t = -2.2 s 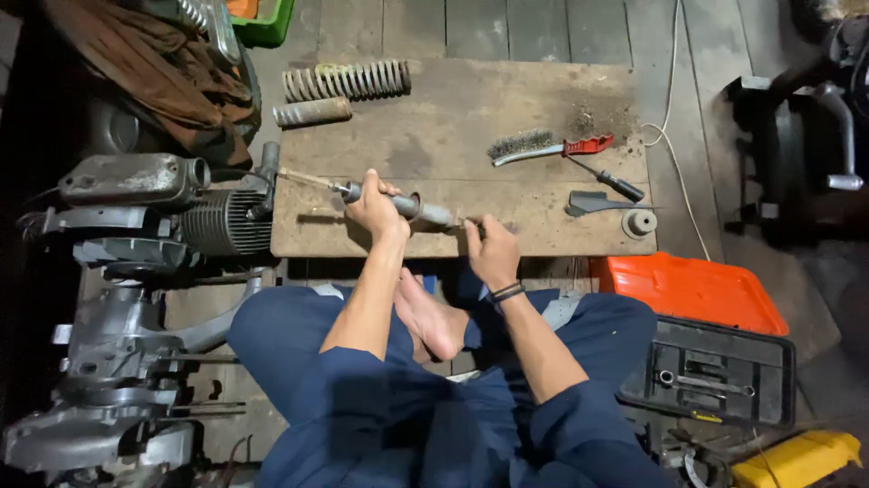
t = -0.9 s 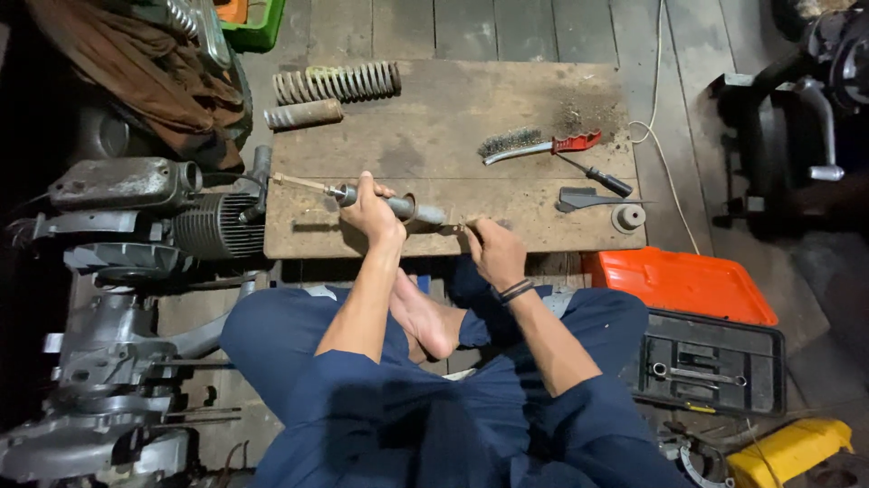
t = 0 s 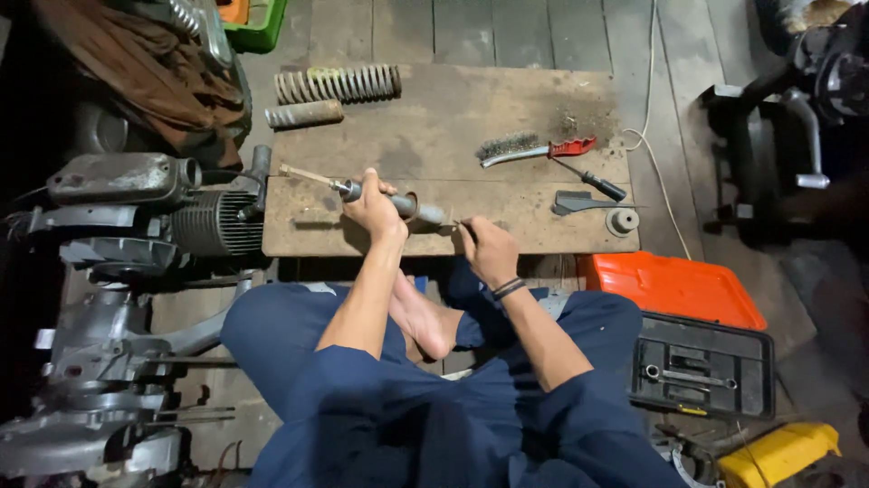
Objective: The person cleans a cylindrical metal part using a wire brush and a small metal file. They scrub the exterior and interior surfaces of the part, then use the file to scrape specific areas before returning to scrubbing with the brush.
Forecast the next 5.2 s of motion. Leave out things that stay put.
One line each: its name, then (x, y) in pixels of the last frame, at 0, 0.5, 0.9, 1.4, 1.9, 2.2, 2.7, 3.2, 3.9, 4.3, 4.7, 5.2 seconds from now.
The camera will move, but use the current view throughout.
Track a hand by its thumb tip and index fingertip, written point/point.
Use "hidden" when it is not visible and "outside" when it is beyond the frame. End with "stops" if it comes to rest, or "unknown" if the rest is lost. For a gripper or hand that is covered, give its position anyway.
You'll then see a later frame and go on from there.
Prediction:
grey metal shock absorber: (380, 199) (377, 200) (381, 203) (376, 233) (387, 230) (387, 231) (388, 232) (390, 231) (389, 232) (382, 232) (387, 220) (387, 181)
left hand: (372, 173)/(371, 185) (370, 171)/(368, 185) (372, 172)/(372, 186) (360, 209)/(365, 225) (382, 206)/(378, 221) (381, 207)/(379, 223) (382, 207)/(381, 224) (386, 207)/(382, 222) (387, 208)/(386, 224) (381, 206)/(382, 223) (396, 204)/(384, 209) (382, 161)/(381, 166)
right hand: (459, 227)/(463, 226) (469, 230)/(472, 231) (462, 228)/(468, 228) (469, 220)/(478, 231) (471, 219)/(481, 230) (466, 225)/(473, 233) (470, 224)/(473, 228) (470, 224)/(474, 227) (468, 219)/(476, 227) (503, 210)/(512, 218) (554, 186)/(558, 182) (589, 195)/(609, 183)

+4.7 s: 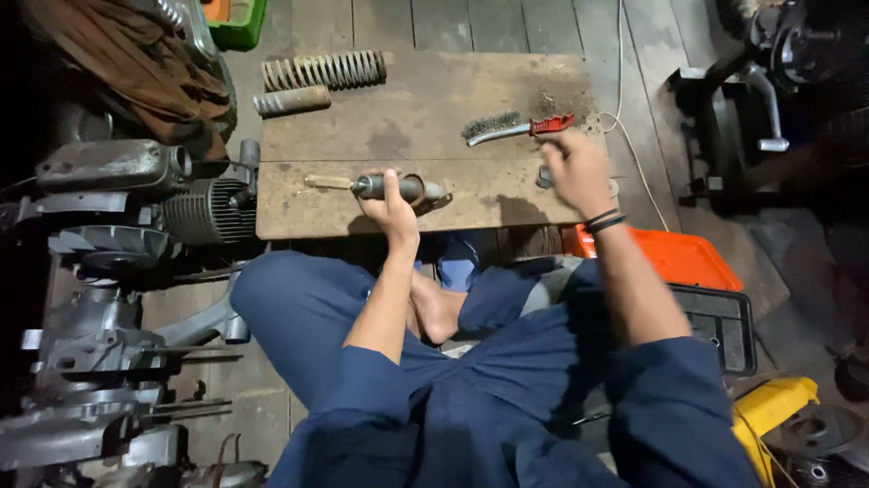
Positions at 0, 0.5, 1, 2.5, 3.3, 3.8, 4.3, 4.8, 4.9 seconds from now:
grey metal shock absorber: (384, 187) (385, 141) (332, 119) (322, 62) (312, 69) (304, 67) (297, 55) (330, 62) (332, 63)
red-handled wire brush: (520, 129) (520, 129) (520, 129) (518, 134) (507, 94) (457, 99) (448, 104) (437, 94) (444, 92)
left hand: (392, 171)/(381, 177) (380, 119)/(379, 128) (304, 50)/(330, 87) (306, 14)/(313, 46) (293, 23)/(301, 55) (277, 18)/(297, 47) (259, 10)/(294, 41) (290, 20)/(325, 48) (296, 21)/(330, 48)
right hand: (540, 146)/(544, 142) (573, 150)/(590, 136) (570, 149)/(574, 130) (540, 127)/(537, 124) (506, 112)/(527, 98) (467, 94)/(477, 113) (462, 97)/(467, 122) (454, 88)/(463, 115) (459, 88)/(466, 115)

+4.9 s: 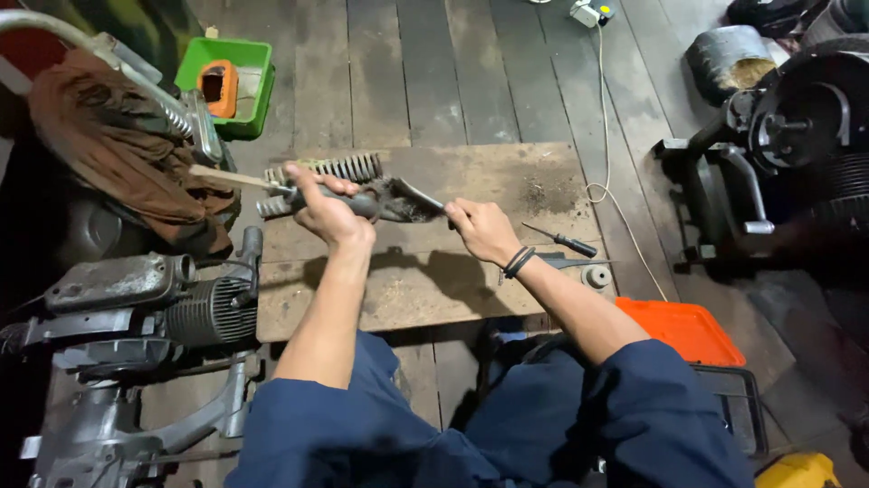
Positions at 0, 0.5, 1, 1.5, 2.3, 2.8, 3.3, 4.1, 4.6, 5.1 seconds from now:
red-handled wire brush: (434, 203) (457, 210) (443, 209) (432, 210) (449, 209) (437, 214) (464, 209) (475, 211) (442, 215) (467, 214)
left hand: (291, 168)/(324, 185) (270, 168)/(306, 182) (283, 168)/(314, 184) (293, 171)/(327, 188) (275, 177)/(311, 189) (279, 177)/(314, 187) (279, 173)/(314, 185) (273, 176)/(311, 188) (301, 174)/(332, 188) (278, 171)/(315, 185)
right hand: (449, 206)/(457, 225) (468, 210)/(478, 226) (457, 210)/(474, 226) (446, 210)/(457, 225) (461, 211)/(471, 225) (453, 213)/(470, 223) (476, 210)/(487, 215) (485, 212)/(501, 216) (457, 213)/(473, 217) (480, 214)/(496, 215)

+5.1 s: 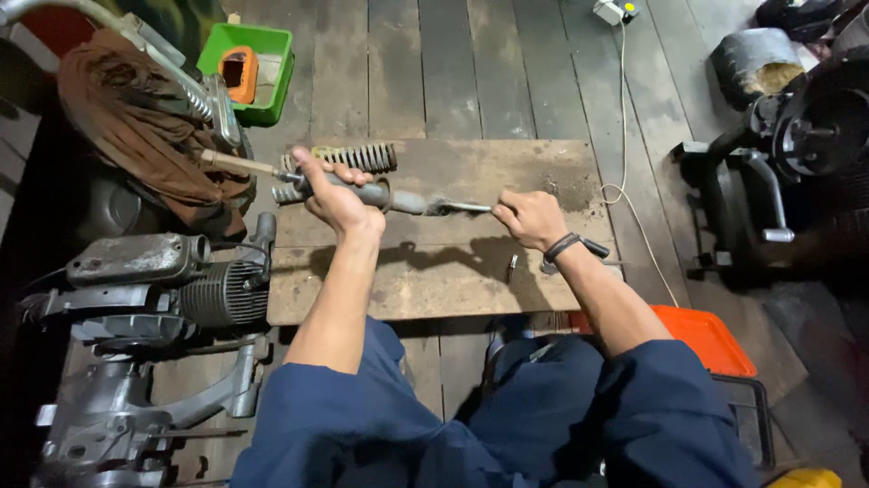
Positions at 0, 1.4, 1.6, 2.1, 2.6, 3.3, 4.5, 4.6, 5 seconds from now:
red-handled wire brush: (481, 207) (485, 204) (464, 202) (485, 206) (464, 212) (466, 206) (469, 209) (483, 209) (488, 212)
left hand: (297, 154)/(332, 170) (288, 153)/(324, 168) (301, 153)/(336, 168) (283, 156)/(318, 169) (301, 159)/(336, 173) (308, 158)/(341, 172) (318, 156)/(348, 174) (290, 155)/(325, 170) (293, 152)/(327, 166)
right hand: (494, 208)/(509, 211) (496, 206)/(511, 213) (477, 201)/(496, 211) (498, 206)/(516, 214) (478, 211)/(496, 215) (479, 206)/(498, 212) (481, 210)/(499, 218) (494, 210)/(511, 218) (501, 214)/(521, 218)

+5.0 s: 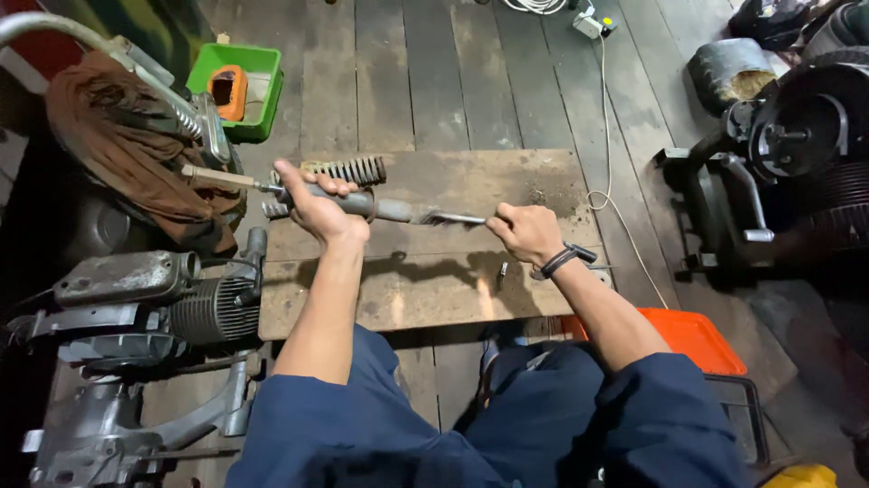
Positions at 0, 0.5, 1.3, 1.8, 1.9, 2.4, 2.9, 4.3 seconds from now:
grey metal shock absorber: (323, 198) (336, 199) (341, 199) (338, 202) (350, 204) (328, 200) (318, 202) (315, 200)
red-handled wire brush: (475, 220) (456, 222) (472, 220) (475, 218) (457, 220) (485, 215) stops
left hand: (279, 167)/(314, 179) (298, 164)/(331, 181) (300, 164)/(335, 181) (297, 166)/(330, 182) (314, 166)/(346, 185) (287, 163)/(321, 181) (273, 168)/(308, 185) (271, 166)/(306, 183)
right hand: (488, 221)/(508, 224) (470, 220)/(491, 222) (483, 218)/(503, 220) (488, 219)/(507, 222) (472, 220)/(493, 221) (498, 215)/(520, 219) stops

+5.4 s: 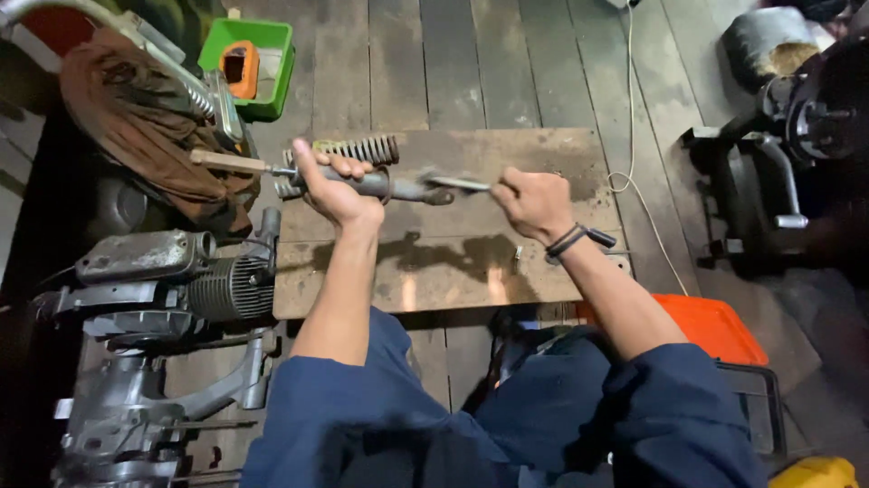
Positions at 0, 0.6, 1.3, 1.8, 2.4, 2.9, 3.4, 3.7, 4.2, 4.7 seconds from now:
grey metal shock absorber: (337, 180) (341, 175) (350, 178) (358, 182) (358, 181) (360, 181) stops
red-handled wire brush: (479, 186) (520, 155) (492, 162) stops
left hand: (297, 147)/(326, 163) (296, 149)/(325, 159) (294, 145)/(332, 158) (326, 140)/(341, 161) (330, 141)/(342, 161) (331, 140)/(343, 161) stops
right hand: (492, 188)/(513, 192) (503, 174)/(505, 182) (468, 194)/(480, 197) (472, 196)/(484, 201) stops

